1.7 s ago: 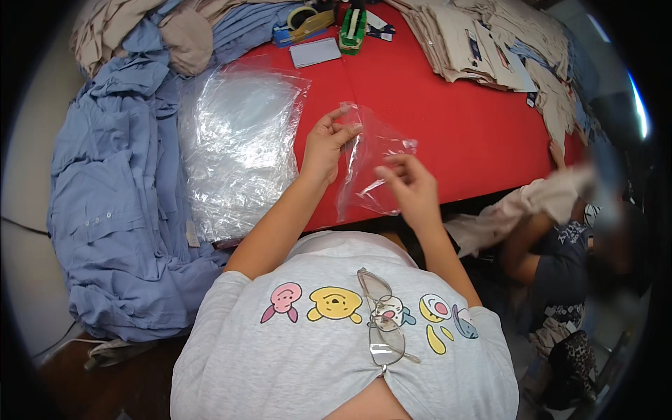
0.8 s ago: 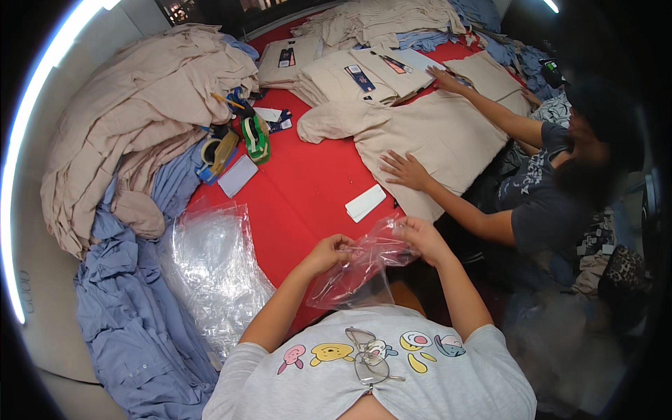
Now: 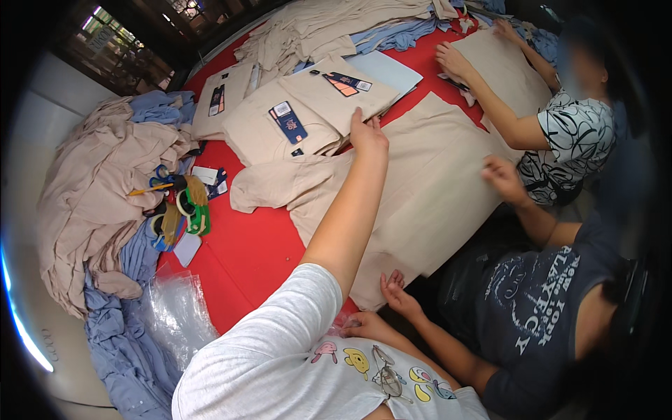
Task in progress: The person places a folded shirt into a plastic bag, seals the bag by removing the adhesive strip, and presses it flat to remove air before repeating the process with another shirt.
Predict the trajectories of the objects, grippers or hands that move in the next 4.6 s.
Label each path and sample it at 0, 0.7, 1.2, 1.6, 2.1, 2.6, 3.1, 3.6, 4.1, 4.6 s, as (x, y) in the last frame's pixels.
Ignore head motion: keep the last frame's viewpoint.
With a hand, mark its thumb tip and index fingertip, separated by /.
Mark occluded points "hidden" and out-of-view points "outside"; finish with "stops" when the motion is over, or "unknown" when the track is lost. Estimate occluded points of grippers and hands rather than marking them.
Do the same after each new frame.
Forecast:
clear plastic bag: (342, 318) (318, 328) (316, 387) (326, 383) (324, 386) (325, 380) (307, 379) (299, 378) (295, 367) (284, 353)
folded beige shirt: (341, 92) (275, 102) (252, 325) (269, 337) (270, 348) (270, 342) (270, 342) (270, 342) (269, 339) (268, 335)
left hand: (350, 108)/(354, 108) (270, 129)/(267, 121) (265, 347)/(261, 337) (279, 369)/(273, 361) (292, 342)/(273, 326) (312, 387)/(308, 385) (276, 384)/(273, 380) (258, 373)/(255, 371) (256, 356)/(254, 352) (245, 341)/(243, 337)
right hand: (342, 335)/(343, 332) (346, 332)/(344, 327) (343, 393)/(332, 391) (350, 381)/(346, 382) (342, 382)/(338, 384) (331, 360)/(325, 359) (309, 352)/(309, 348) (311, 344)/(312, 340) (298, 329)/(298, 326) (283, 310)/(278, 306)

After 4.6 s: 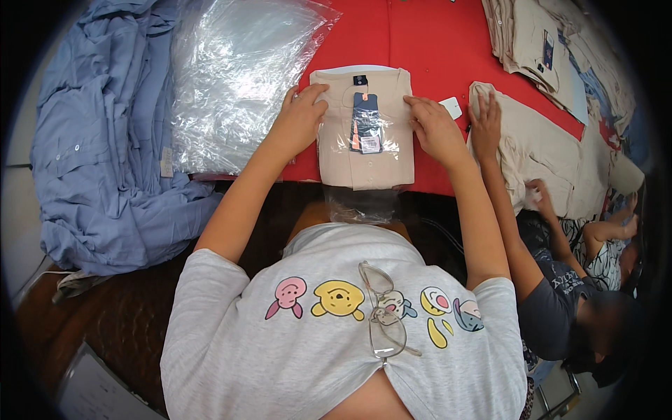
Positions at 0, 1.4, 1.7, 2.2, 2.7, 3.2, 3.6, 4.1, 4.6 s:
clear plastic bag: (364, 160) (367, 156) (366, 152) (394, 110) (381, 111) (376, 83) (378, 89) (373, 97) (373, 99)
folded beige shirt: (363, 128) (368, 143) (366, 144) (394, 135) (378, 130) (375, 102) (376, 103) (377, 85) (377, 87)
left hand: (318, 116)/(321, 110) (328, 95)/(332, 81) (331, 147)/(317, 132) (342, 132)/(355, 106) (367, 181)/(394, 151) (374, 148)/(378, 128) (382, 156)/(406, 125) (380, 147)/(402, 108) (379, 80)/(391, 55)
right hand: (414, 119)/(413, 112) (413, 112)/(415, 101) (411, 157)/(416, 144) (446, 130)/(453, 102) (396, 200)/(391, 192) (393, 166)/(386, 167) (379, 159)/(372, 160) (381, 173)/(375, 180) (383, 78)/(396, 56)

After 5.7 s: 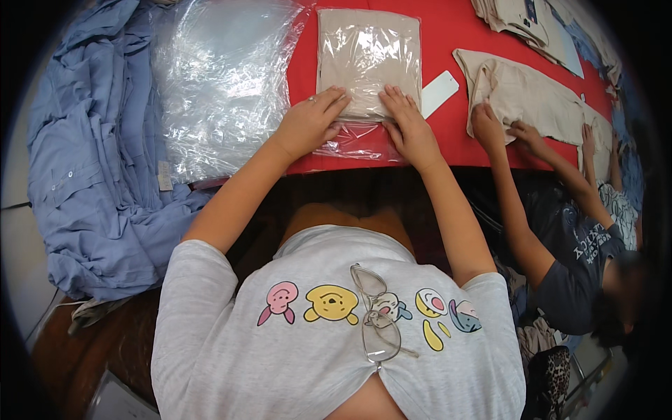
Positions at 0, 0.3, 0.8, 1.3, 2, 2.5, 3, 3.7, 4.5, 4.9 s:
clear plastic bag: (368, 82) (364, 87) (362, 121) (383, 140) (393, 159) (390, 157) (393, 148) (372, 139) (356, 85) (359, 77)
folded beige shirt: (369, 65) (363, 73) (361, 106) (384, 127) (393, 148) (391, 146) (393, 140) (371, 134) (356, 85) (359, 77)
left hand: (335, 124)/(348, 98) (339, 124)/(347, 101) (399, 128)/(412, 97) (396, 127)/(406, 96) (395, 126)/(407, 95) (396, 125)/(407, 95) (371, 197)/(382, 149) (329, 156)/(331, 142) (360, 98)/(357, 64) (358, 90)/(352, 57)
right hand: (388, 123)/(381, 94) (382, 152)/(383, 131) (388, 167)/(389, 160) (385, 192)/(384, 183) (360, 201)/(357, 193) (338, 205)/(334, 199) (419, 160)/(397, 135) (404, 147)/(393, 139) (361, 100)/(366, 70) (369, 96)/(371, 66)

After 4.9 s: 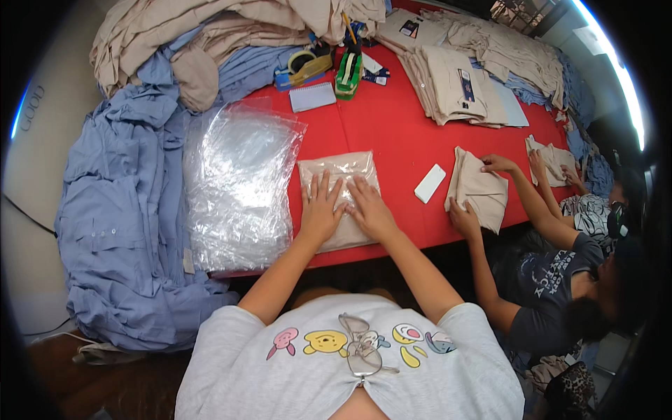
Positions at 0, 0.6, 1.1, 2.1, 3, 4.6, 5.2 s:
clear plastic bag: (341, 199) (342, 202) (337, 204) (424, 32) (411, 29) stops
folded beige shirt: (341, 199) (342, 202) (337, 204) (424, 32) (411, 29) stops
clear plastic bag: hidden hidden hidden (249, 172) (242, 214) (386, 241) (410, 230)
folded beige shirt: (479, 189) (479, 189) (479, 189) (479, 189) (479, 189) (479, 189) (440, 87)
left hand: (343, 203)/(337, 177) (345, 240)/(345, 210) (340, 252)/(349, 218) (297, 178)/(290, 165) (244, 202)/(243, 187) (434, 192)/(435, 178) (438, 67)/(429, 52)
right hand: (352, 207)/(352, 182) (352, 227)/(355, 201) (361, 221)/(365, 224) (426, 38)/(427, 37) (312, 180)/(308, 192) (437, 239)/(437, 235) (428, 256)/(426, 250)

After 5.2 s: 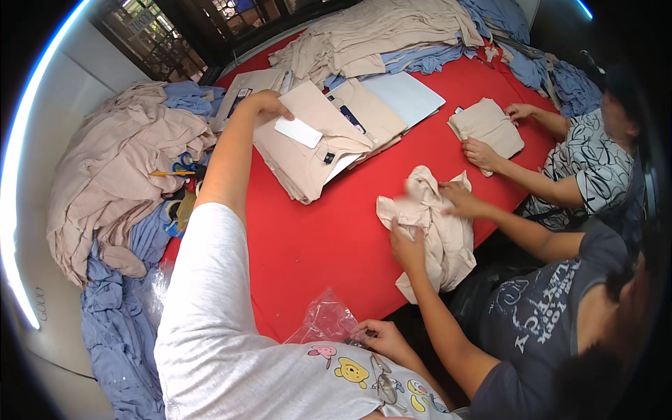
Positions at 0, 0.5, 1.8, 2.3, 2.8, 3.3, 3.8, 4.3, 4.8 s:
clear plastic bag: (326, 320) (316, 338) (335, 380) (323, 375) (334, 380) (313, 371) (307, 366) (308, 361) (302, 361)
folded beige shirt: (310, 136) (280, 171) (269, 305) (277, 304) (275, 327) stops
left hand: (288, 121)/(282, 106) (248, 185)/(250, 174) (270, 313)/(253, 308) (266, 280)/(257, 263) (326, 388)/(324, 373) (283, 372)/(281, 372) (262, 352)/(260, 352) (266, 338)/(263, 324) (265, 348)/(259, 345)
right hand: (355, 339)/(354, 333) (352, 338)/(345, 334) (352, 390)/(349, 392) (343, 375)/(341, 379) (350, 361)/(349, 365) (324, 341)/(323, 339) (324, 333)/(328, 329) (323, 322)/(326, 319) (317, 322)/(318, 317)

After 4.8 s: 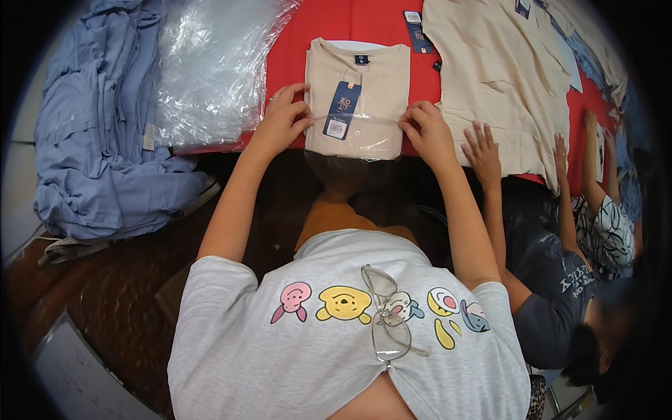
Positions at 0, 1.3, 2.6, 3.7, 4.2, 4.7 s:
clear plastic bag: (353, 157) (354, 110) (368, 41) (348, 36) (350, 59) (346, 65)
folded beige shirt: (358, 100) (357, 94) (369, 58) (348, 30) (347, 43) (343, 50)
left hand: (310, 121)/(306, 113) (316, 58)/(317, 54) (311, 74)/(325, 50) (364, 76)/(361, 66) (363, 98)/(373, 61) (343, 55)/(323, 26)
right hand: (405, 123)/(409, 119) (412, 75)/(415, 72) (430, 71)/(432, 38) (376, 89)/(372, 100) (361, 133)/(357, 150) (341, 48)/(346, 20)

